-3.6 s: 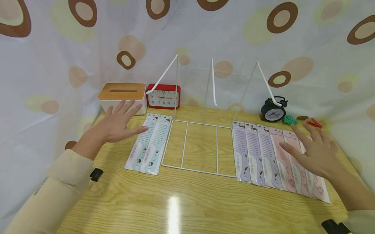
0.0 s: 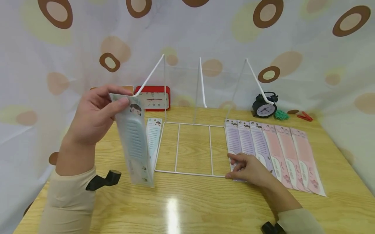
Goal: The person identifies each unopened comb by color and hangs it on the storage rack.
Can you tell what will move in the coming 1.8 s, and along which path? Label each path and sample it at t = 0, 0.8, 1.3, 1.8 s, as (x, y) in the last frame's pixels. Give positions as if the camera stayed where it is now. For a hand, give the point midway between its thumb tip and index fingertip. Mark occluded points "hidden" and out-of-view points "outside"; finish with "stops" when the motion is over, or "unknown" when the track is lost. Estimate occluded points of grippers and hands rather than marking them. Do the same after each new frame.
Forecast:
packaged light blue comb: (135, 140) (144, 135) (155, 113) (162, 90)
left hand: (137, 100) (140, 96) (153, 88) (162, 74)

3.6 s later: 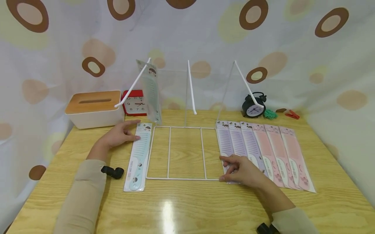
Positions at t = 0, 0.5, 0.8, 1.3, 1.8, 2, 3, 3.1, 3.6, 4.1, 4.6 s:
packaged light blue comb: (139, 155) (134, 166) (129, 175) (120, 152) (122, 145) (120, 145) (135, 123) (140, 117) (149, 106) (145, 107) (145, 107)
left hand: (147, 129) (138, 131) (132, 133) (119, 127) (121, 109) (123, 108) (132, 103) (135, 102) (143, 102) (142, 101) (136, 110)

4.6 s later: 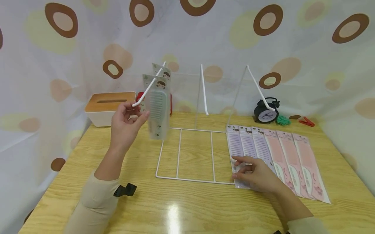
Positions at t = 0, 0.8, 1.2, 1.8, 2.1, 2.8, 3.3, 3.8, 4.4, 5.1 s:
packaged purple comb: (236, 152) (236, 152) (238, 156) (237, 156) (238, 154) (247, 152) (227, 163) (205, 155) (201, 144) (193, 107)
left hand: (150, 110) (167, 159) (166, 167) stops
right hand: (234, 164) (235, 135) (234, 133) (235, 128) (240, 121) (262, 113) (249, 132) (221, 116) (215, 105) (211, 78)

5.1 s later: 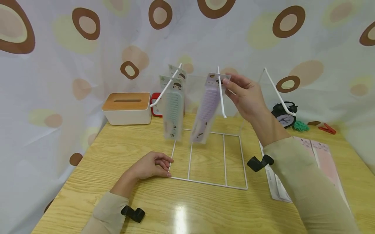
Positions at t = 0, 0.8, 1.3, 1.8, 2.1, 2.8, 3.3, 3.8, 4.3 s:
packaged purple comb: (207, 109) (212, 101) stops
packaged purple comb: (272, 181) (272, 181) (272, 181) (272, 181) (272, 181) (269, 166) (270, 161) (274, 152) (274, 159)
right hand: (227, 80) (231, 83) (238, 111) (253, 128) (258, 130) (255, 135) (263, 121) (282, 111) (286, 127)

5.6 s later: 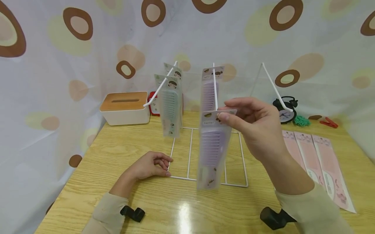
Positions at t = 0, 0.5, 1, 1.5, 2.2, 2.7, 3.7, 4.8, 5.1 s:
packaged purple comb: (213, 149) (211, 136) (206, 117) (209, 113) stops
packaged purple comb: (285, 170) (285, 170) (285, 170) (285, 170) (285, 170) (285, 170) (274, 163) (275, 169) (266, 172)
right hand: (225, 112) (226, 104) (227, 91) (230, 94) (249, 121) (265, 126) (265, 131) (283, 126) (274, 133)

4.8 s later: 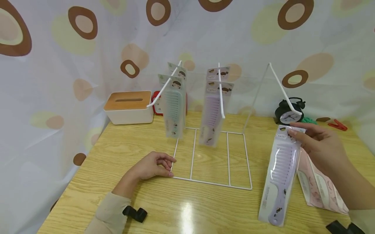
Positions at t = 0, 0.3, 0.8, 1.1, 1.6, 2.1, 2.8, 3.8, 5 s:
packaged purple comb: (282, 174) (273, 177) (228, 150) (219, 149) (215, 146) (214, 126) stops
packaged pink comb: (309, 178) (309, 178) (309, 178) (309, 178) (309, 178) (309, 178) (309, 178) (309, 178) (297, 171)
right hand: (290, 128) (281, 135) (236, 128) (224, 118) (229, 112) (232, 103) (242, 114) (280, 132) (281, 137)

